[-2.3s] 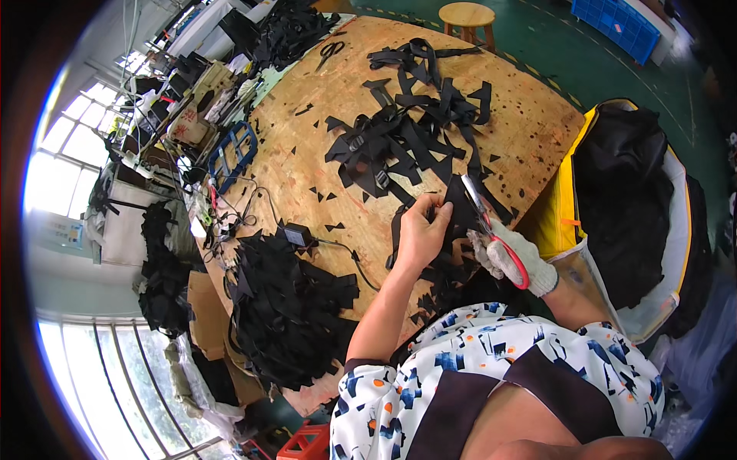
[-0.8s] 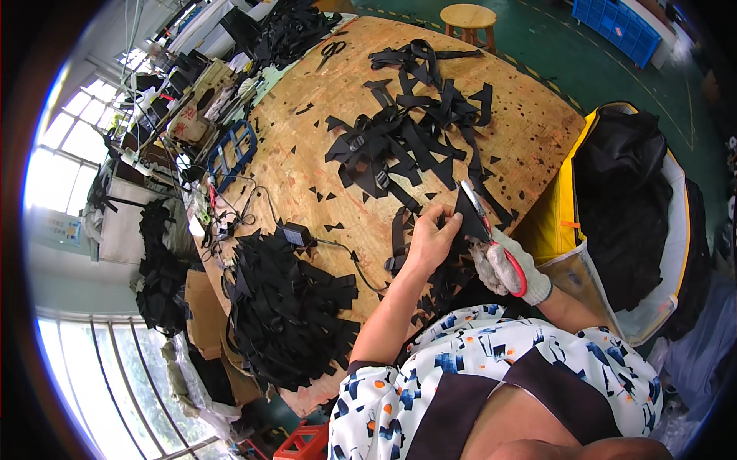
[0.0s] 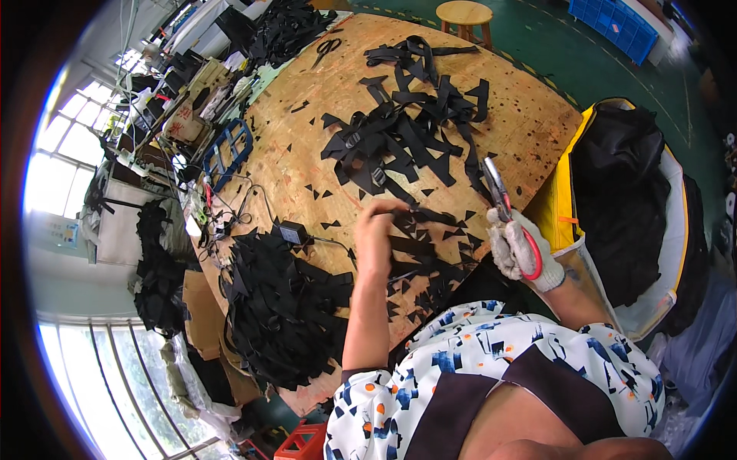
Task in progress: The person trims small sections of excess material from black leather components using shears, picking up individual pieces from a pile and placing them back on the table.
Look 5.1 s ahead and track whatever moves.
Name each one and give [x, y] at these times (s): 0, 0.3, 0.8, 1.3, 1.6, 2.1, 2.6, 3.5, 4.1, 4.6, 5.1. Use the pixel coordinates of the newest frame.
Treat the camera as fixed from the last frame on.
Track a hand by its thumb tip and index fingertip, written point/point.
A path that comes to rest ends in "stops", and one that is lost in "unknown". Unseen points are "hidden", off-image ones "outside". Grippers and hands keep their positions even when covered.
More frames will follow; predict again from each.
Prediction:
red-handled shears: [509, 215] [514, 212] [517, 218] [520, 216] [532, 212] [526, 217] [483, 230] [481, 231] [500, 217] stops
black strap with triangular tab: [412, 236] [343, 244] [369, 198] [369, 198] [369, 198] hidden hidden hidden hidden hidden hidden
black strap with triangular tab: hidden hidden hidden hidden hidden [397, 183] [444, 217] [455, 227] [338, 246] [354, 203] [354, 203]
black strap with triangular tab: hidden hidden hidden hidden hidden hidden hidden hidden hidden [440, 156] [425, 159]
left hand: [388, 216]/[400, 206] [276, 210]/[288, 197] [430, 175]/[433, 169] [436, 182]/[436, 179] [435, 189]/[435, 187] [405, 179]/[407, 163] [438, 203]/[438, 213] [452, 213]/[452, 218] [291, 238]/[295, 223] [428, 165]/[427, 160] [423, 161]/[416, 155]
right hand: [512, 220]/[492, 215] [518, 214]/[499, 213] [519, 220]/[503, 219] [521, 219]/[507, 216] [531, 213]/[517, 214] [527, 224]/[510, 215] [485, 244]/[470, 221] [480, 245]/[467, 239] [501, 218]/[484, 219] [499, 220]/[483, 219] [505, 225]/[489, 221]

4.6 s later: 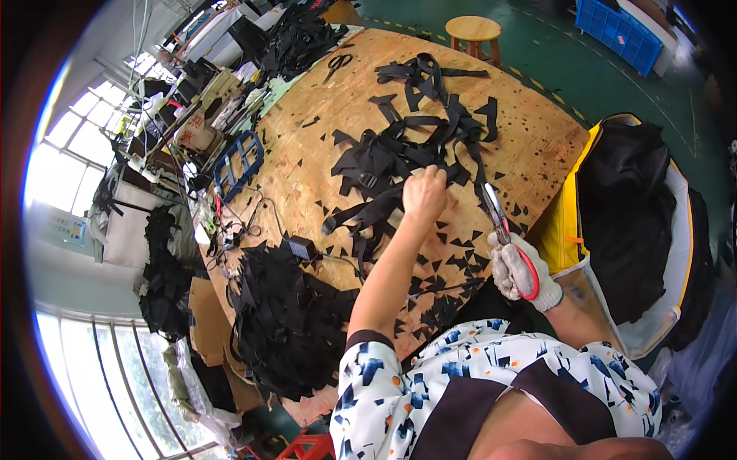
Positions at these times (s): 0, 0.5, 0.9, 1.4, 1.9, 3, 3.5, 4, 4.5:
red-handled shears: [507, 238] [511, 238] [490, 245] [491, 247] [489, 250] [499, 239] [501, 241] [495, 248] [498, 250]
black strap with triangular tab: [451, 175] [437, 177] [455, 227] [462, 238] [462, 243] [336, 272] [314, 236] stops
left hand: [439, 183]/[438, 178] [434, 179]/[428, 173] [452, 219]/[453, 227] [459, 228]/[460, 235] [461, 234]/[465, 239] [264, 242]/[273, 241] [389, 160]/[376, 163] [391, 171]/[381, 169] [391, 205]/[383, 187]
right hand: [507, 240]/[491, 239] [512, 245]/[497, 240] [488, 258]/[473, 240] [492, 260]/[476, 247] [491, 259]/[477, 255] [492, 235]/[488, 246] [489, 263]/[487, 242] stops

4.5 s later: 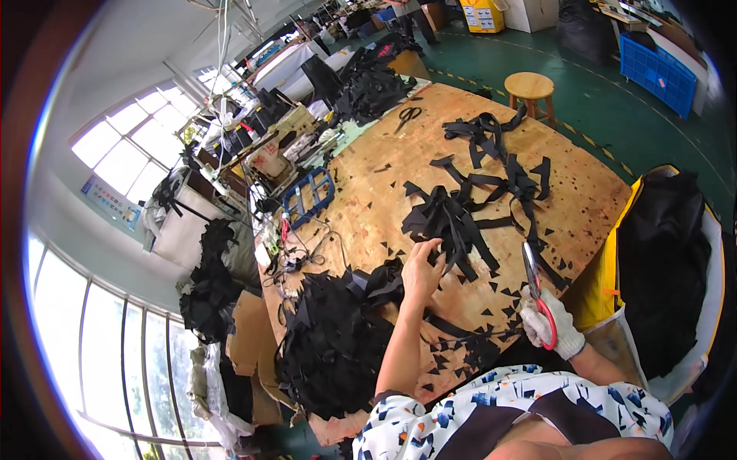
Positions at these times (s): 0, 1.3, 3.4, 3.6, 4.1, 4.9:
red-handled shears: [537, 296] [537, 292] [522, 299] [521, 299] [519, 300] [531, 293]
black strap with triangular tab: [438, 251] [417, 254] [498, 292] [497, 293] [499, 294] [445, 295]
left hand: [443, 251]/[437, 234] [422, 244]/[416, 246] [493, 283]/[494, 288] [493, 282]/[494, 287] [494, 282]/[495, 287] [445, 257]/[447, 257]
right hand: [524, 310]/[525, 293] [527, 307]/[526, 289] [523, 309]/[508, 298] [524, 308]/[507, 296] [524, 301]/[507, 309] [520, 307]/[512, 286]

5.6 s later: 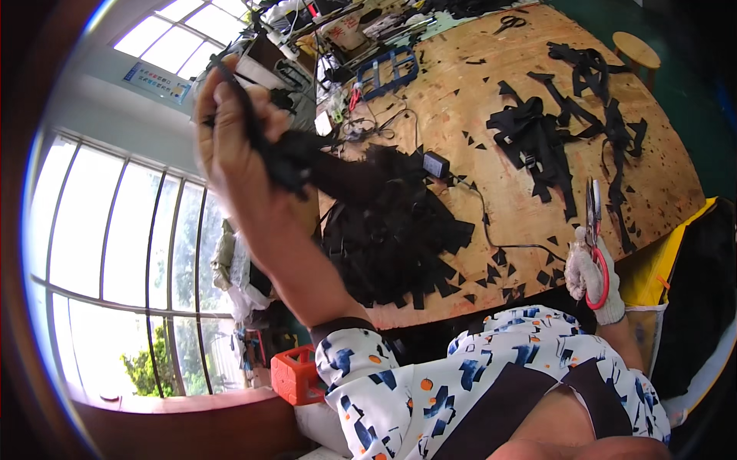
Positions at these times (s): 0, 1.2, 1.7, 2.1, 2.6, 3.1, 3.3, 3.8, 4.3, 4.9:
black strap with triangular tab: hidden [539, 181] [527, 197] [543, 195] [566, 224] [565, 227] [567, 234] [538, 231] [518, 195] [518, 195]
left hand: [221, 85]/[238, 61] [526, 167]/[541, 159] [525, 191]/[524, 186] [540, 179]/[538, 180] [567, 207]/[564, 212] [568, 211]/[562, 219] [570, 220]/[565, 227] [539, 209]/[540, 209] [507, 134]/[498, 133] [498, 138]/[489, 132]
right hand: [579, 250]/[578, 229] [591, 253]/[592, 233] [590, 254]/[589, 236] [597, 252]/[585, 225] [580, 258]/[578, 236] [582, 261]/[578, 242] [586, 257]/[577, 243] [608, 242]/[589, 235] [595, 245]/[583, 242] [591, 251]/[586, 241]

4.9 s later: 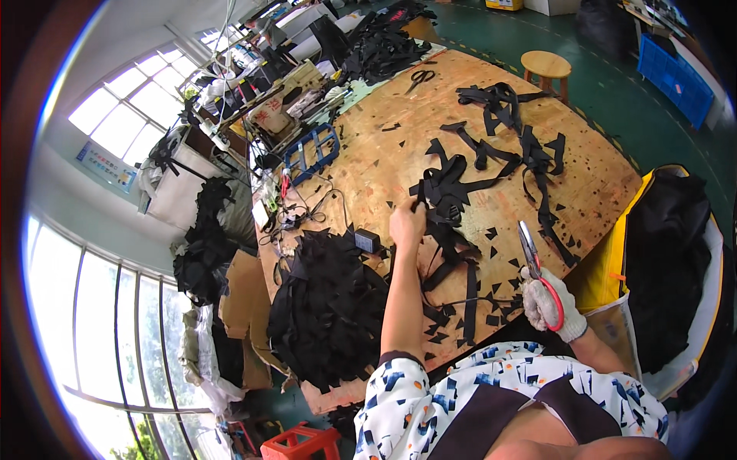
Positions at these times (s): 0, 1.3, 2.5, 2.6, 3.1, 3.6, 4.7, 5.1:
black strap with triangular tab: [419, 192] [510, 260] [363, 286] [340, 291] hidden hidden hidden hidden
black strap with triangular tab: hidden hidden hidden hidden hidden [449, 250] [453, 266] [447, 266]
left hand: [421, 201]/[412, 197] [506, 250]/[506, 258] [312, 257]/[331, 250] [288, 260]/[305, 252] [401, 220]/[403, 221] [439, 218]/[431, 223] [447, 269]/[460, 257] [446, 282]/[455, 267]
right hand: [532, 281]/[526, 272] [533, 288]/[521, 268] [546, 270]/[532, 267] [544, 272]/[531, 270] [546, 271]/[534, 269] [543, 273]/[532, 270] [541, 279]/[535, 267] [535, 283]/[531, 272]

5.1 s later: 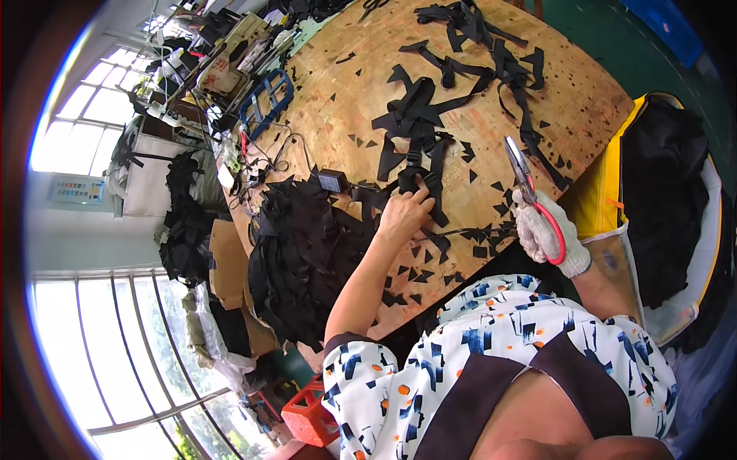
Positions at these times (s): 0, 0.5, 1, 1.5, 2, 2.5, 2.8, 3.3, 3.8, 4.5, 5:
red-handled shears: [530, 198] [527, 199] [509, 210] [510, 210] [510, 208] [507, 205] [519, 199] [522, 205] [529, 198] [529, 187] [514, 206]
black strap with triangular tab: [424, 195] [418, 181] [472, 192] [481, 197] [485, 204] [479, 223] [387, 218] hidden hidden hidden hidden
black strap with triangular tab: hidden hidden [385, 160] [385, 160] [385, 160] [385, 160] [385, 160] [379, 144] [374, 132] [451, 155] [479, 176]
left hand: [425, 214]/[431, 197] [430, 179]/[429, 174] [460, 182]/[461, 191] [471, 187]/[470, 197] [476, 197]/[475, 206] [481, 184]/[482, 188] [337, 175]/[356, 175] [387, 147]/[378, 150] [369, 133]/[353, 117] [441, 150]/[435, 141] [472, 164]/[474, 176]
right hand: [523, 211]/[517, 197] [521, 211]/[512, 196] [509, 226]/[495, 203] [506, 224]/[501, 207] [512, 216]/[498, 210] [494, 230]/[498, 191] [516, 192]/[504, 201] [507, 223]/[506, 202] [515, 210]/[516, 199] [524, 207]/[513, 176] [508, 223]/[504, 193]

